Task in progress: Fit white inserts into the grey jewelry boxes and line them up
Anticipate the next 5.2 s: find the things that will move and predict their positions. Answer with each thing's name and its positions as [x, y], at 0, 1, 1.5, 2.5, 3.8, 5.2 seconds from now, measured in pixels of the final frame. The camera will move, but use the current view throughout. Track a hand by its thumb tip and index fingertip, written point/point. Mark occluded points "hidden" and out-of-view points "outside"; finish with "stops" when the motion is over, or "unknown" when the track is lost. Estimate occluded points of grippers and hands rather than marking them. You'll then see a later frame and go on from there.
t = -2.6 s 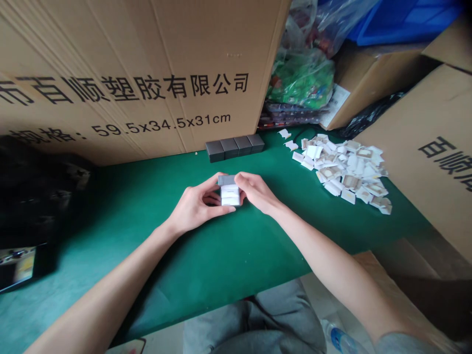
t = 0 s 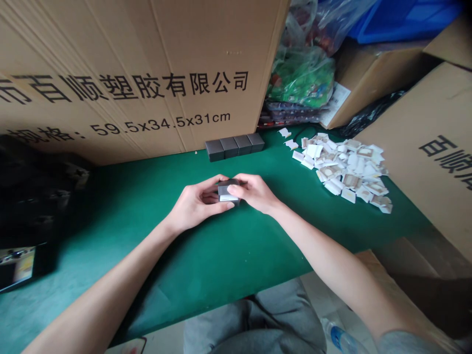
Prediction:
grey jewelry box with white lining: [229, 193] [228, 192] [227, 191] [225, 180] [225, 166] [221, 161]
left hand: [232, 208]/[230, 181] [231, 206]/[228, 183] [232, 206]/[227, 183] [224, 192]/[225, 170] [221, 187]/[222, 178] [223, 189]/[226, 189]
right hand: [227, 189]/[227, 189] [226, 190]/[227, 189] [225, 191]/[226, 189] [226, 187]/[227, 164] [230, 185]/[221, 165] [227, 190]/[217, 172]

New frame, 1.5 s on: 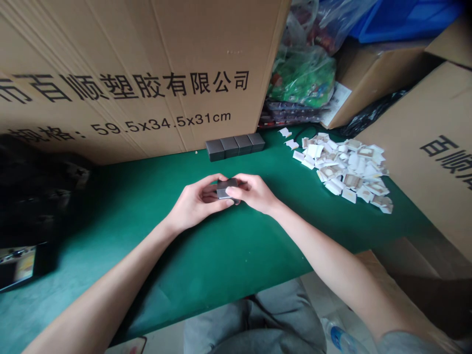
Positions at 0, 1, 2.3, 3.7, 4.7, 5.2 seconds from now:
grey jewelry box with white lining: [227, 191] [225, 180] [225, 165] [221, 161] stops
left hand: [232, 206]/[227, 183] [224, 192]/[225, 170] [221, 187]/[222, 177] [223, 189]/[226, 188] stops
right hand: [225, 190]/[226, 189] [226, 186]/[227, 164] [230, 185]/[221, 165] [227, 190]/[217, 172] [240, 175]/[235, 174] [245, 173]/[237, 172]

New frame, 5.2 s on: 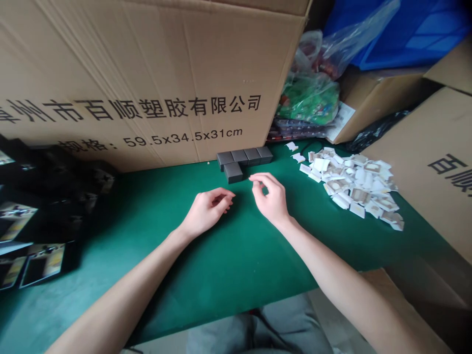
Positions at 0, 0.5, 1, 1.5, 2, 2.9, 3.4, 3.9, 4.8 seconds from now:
grey hinged jewelry box: [13, 151] [13, 151] [13, 151] [13, 151] [6, 157] [214, 193] [213, 193] [207, 191] [206, 190]
left hand: [234, 197]/[235, 199] [228, 193]/[232, 195] [227, 196]/[231, 197] [227, 198]/[230, 198] [228, 196]/[230, 197] [194, 167]/[218, 187] [199, 170]/[216, 184] [197, 168]/[215, 181] [197, 165]/[218, 176]
right hand: [256, 183]/[248, 182] [184, 235]/[171, 240] outside outside outside [213, 219]/[205, 220] unknown

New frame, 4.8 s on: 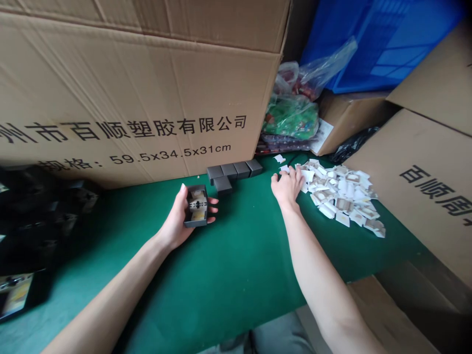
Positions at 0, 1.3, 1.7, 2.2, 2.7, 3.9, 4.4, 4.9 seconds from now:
white insert: [290, 177] [209, 192] [193, 200] [195, 205] [197, 205] [203, 206] stops
left hand: [186, 183]/[208, 193] [181, 186]/[200, 186] [186, 191]/[200, 188] [200, 199]/[204, 193] [200, 198]/[205, 193] [205, 196]/[207, 195] stops
right hand: [278, 175]/[279, 174] [222, 212]/[214, 192] [202, 225]/[195, 201] [203, 220]/[194, 209] [202, 223]/[195, 210] [201, 218]/[203, 201] [203, 219]/[202, 210] [202, 222]/[200, 219]

